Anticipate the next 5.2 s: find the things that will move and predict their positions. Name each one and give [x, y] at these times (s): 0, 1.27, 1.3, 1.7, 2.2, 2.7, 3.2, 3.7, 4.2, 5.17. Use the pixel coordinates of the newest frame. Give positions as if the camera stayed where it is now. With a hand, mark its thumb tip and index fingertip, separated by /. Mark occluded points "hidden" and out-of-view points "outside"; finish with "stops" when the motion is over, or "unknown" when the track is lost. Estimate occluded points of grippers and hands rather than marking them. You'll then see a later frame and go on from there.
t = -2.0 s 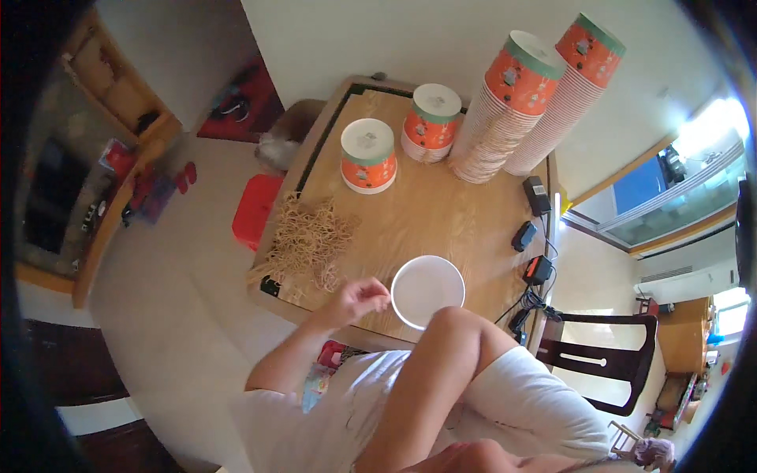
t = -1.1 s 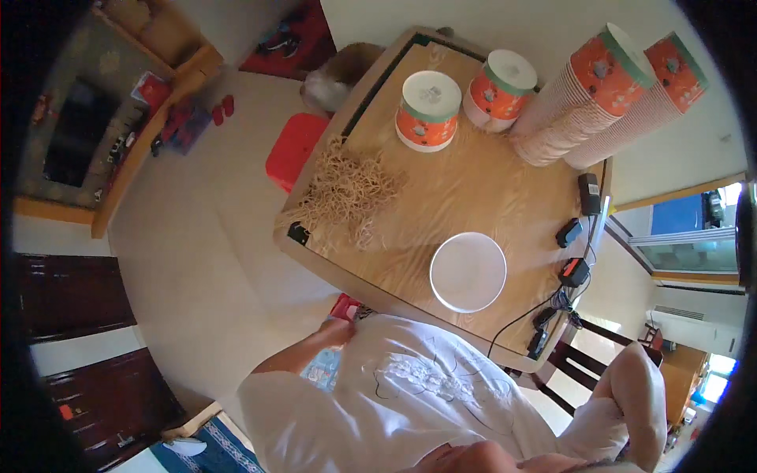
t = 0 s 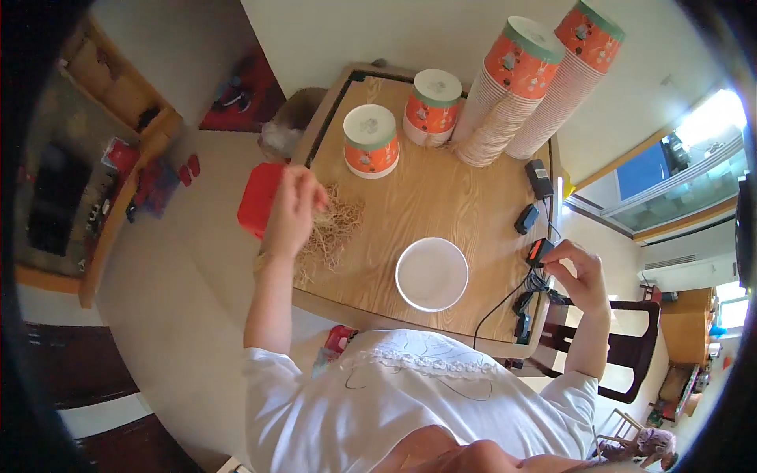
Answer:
short piece of tan twine: [323, 213] [431, 307] [433, 307] [447, 307] [437, 297] [454, 307] [406, 226] [425, 174] [435, 145] hidden
left hand: [312, 178]/[313, 179] [435, 309]/[434, 308] [437, 310]/[436, 310] [440, 307]/[440, 303] [399, 313]/[399, 311] [449, 315]/[440, 287] [392, 224]/[390, 228] [416, 182]/[415, 179] [416, 161]/[423, 138] [433, 168]/[425, 142]
right hand: [550, 268]/[547, 263] [446, 311]/[442, 300] [447, 315]/[444, 305] [461, 305]/[457, 301] [477, 283]/[475, 281] [463, 306]/[461, 301] [454, 241]/[452, 240] [442, 137]/[442, 130] [441, 149]/[440, 144] [438, 110]/[430, 97]

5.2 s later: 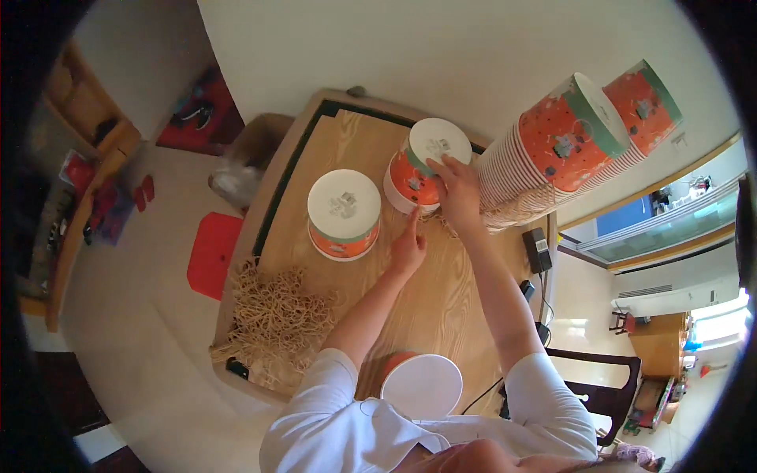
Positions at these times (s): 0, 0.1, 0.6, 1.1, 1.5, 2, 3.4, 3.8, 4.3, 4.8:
short piece of tan twine: hidden hidden hidden hidden [429, 214] [427, 213] [364, 334] [358, 337] [366, 334] [359, 335]
left hand: [422, 240]/[415, 209] [423, 240]/[417, 209] [426, 236]/[420, 205] [408, 240]/[413, 212] [410, 234]/[410, 208] [407, 236]/[417, 210] [368, 351]/[366, 341] [366, 357]/[366, 346] [371, 356]/[374, 345] [366, 356]/[368, 345]
right hand: [442, 180]/[435, 163] [443, 180]/[437, 162] [442, 180]/[435, 162] [444, 182]/[445, 164] [435, 220]/[437, 209] [439, 212]/[440, 206] [442, 235]/[442, 227] [413, 228]/[409, 217] [428, 221]/[431, 210] [426, 219]/[427, 208]

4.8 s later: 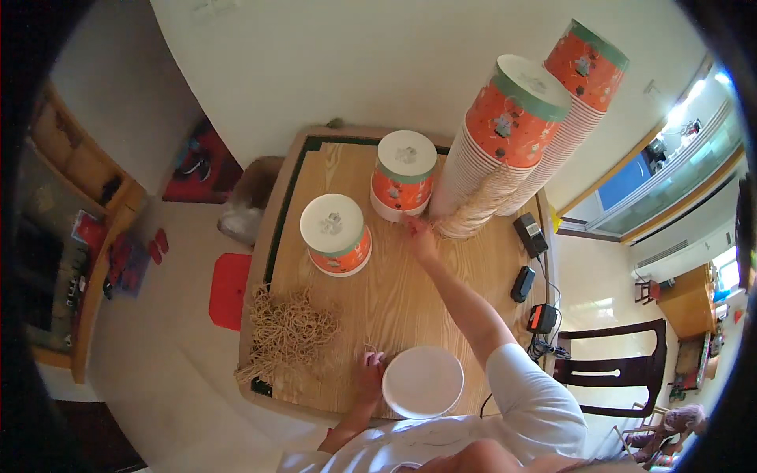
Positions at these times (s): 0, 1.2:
right hand: [412, 227]/[410, 217] [410, 251]/[415, 239]

